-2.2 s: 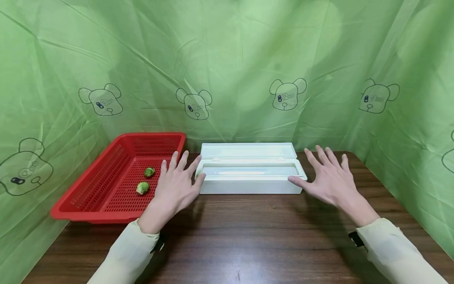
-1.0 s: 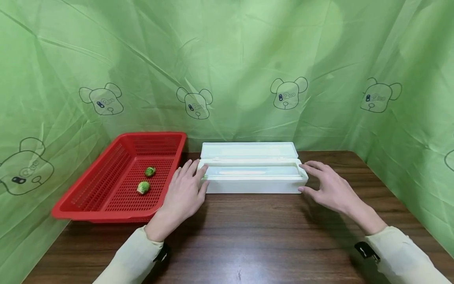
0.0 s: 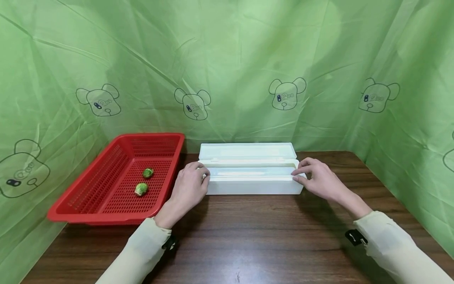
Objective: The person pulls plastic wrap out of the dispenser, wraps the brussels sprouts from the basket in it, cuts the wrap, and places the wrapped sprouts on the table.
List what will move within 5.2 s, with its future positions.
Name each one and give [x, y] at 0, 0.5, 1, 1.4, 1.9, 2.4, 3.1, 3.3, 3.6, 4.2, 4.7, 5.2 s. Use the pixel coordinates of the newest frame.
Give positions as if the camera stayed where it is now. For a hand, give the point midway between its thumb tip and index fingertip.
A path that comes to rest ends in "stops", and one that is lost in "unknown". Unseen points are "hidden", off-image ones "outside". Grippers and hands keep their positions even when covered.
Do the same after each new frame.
clear plastic wrap sheet: [250, 175] [250, 172] [251, 170] [251, 168] [251, 168] [251, 168] [251, 166] [251, 165] [251, 163] [251, 161] [250, 158] [251, 155]
left hand: [206, 177] [205, 173] [213, 170] [211, 169] [211, 169] [207, 167] [207, 158] [206, 156] [206, 153] [205, 148] [205, 144] [204, 139]
right hand: [293, 177] [293, 172] [292, 166] [288, 163] [289, 162] [290, 161] [293, 158] [293, 156] [294, 154] [295, 150] [297, 145] [299, 138]

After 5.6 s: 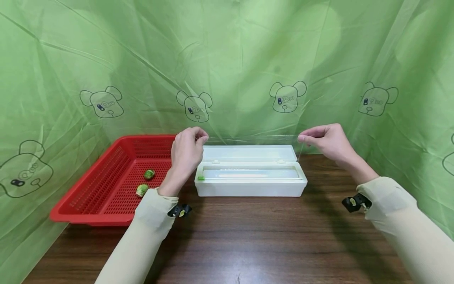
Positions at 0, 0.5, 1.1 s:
left hand: [205, 137] [204, 132] [203, 126]
right hand: [300, 137] [303, 132] [304, 126]

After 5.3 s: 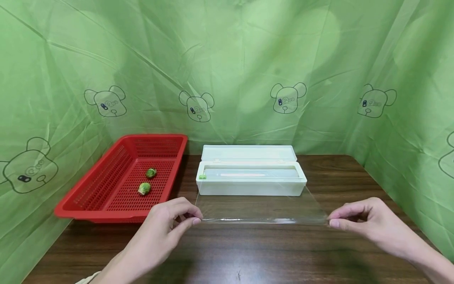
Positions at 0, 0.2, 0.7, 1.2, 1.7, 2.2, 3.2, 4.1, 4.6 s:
clear plastic wrap sheet: [258, 201] [258, 206] [257, 214] [255, 216] [254, 217] [254, 218] [253, 222] stops
left hand: [200, 223] [201, 232] [202, 247] [202, 254] [202, 256] [202, 259] [206, 232] [202, 227] [203, 227]
right hand: [333, 225] [332, 233] [325, 248] [318, 255] [313, 257] [310, 259] [304, 238] [299, 229] [298, 228]

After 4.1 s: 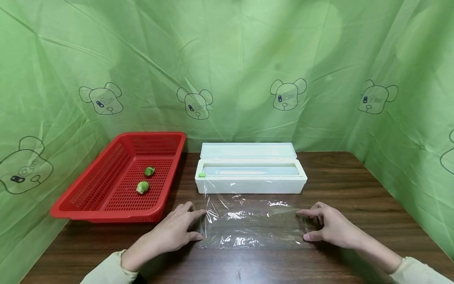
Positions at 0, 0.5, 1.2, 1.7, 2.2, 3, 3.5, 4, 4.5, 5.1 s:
left hand: [202, 226] [202, 226] [203, 223] [201, 216] [160, 171] [147, 154] [148, 160] [146, 167] [147, 170] [148, 171]

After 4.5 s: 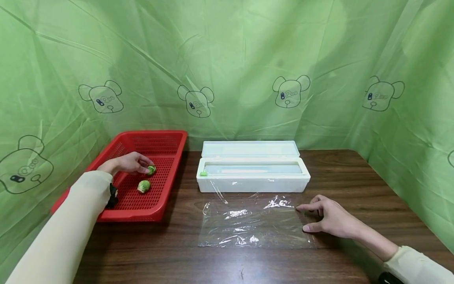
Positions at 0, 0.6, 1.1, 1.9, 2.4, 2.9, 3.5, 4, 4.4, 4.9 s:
dark green brussels sprout: [151, 170] [151, 170] [150, 165] [152, 155] [160, 155] [178, 161] [212, 186] [239, 209] [250, 221] [254, 224]
left hand: [148, 169] [149, 170] [148, 165] [150, 155] [157, 156] [176, 162] [213, 189] [240, 212] [252, 225] [255, 228]

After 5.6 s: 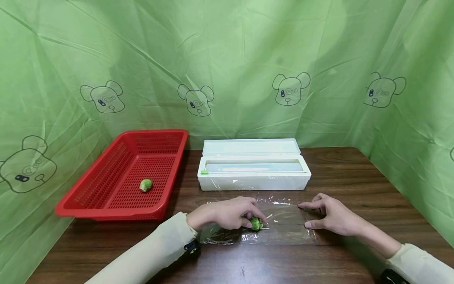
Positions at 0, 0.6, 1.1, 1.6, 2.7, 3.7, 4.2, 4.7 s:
clear plastic wrap sheet: [256, 217] [256, 217] [256, 217] [256, 217] [257, 211] [256, 209] stops
left hand: [258, 228] [259, 229] [226, 242] [209, 246] [210, 222] [246, 234] [257, 223] [255, 219]
right hand: [301, 218] [306, 213] [311, 235] [310, 244] [313, 224] [305, 219] [308, 215] [270, 222]

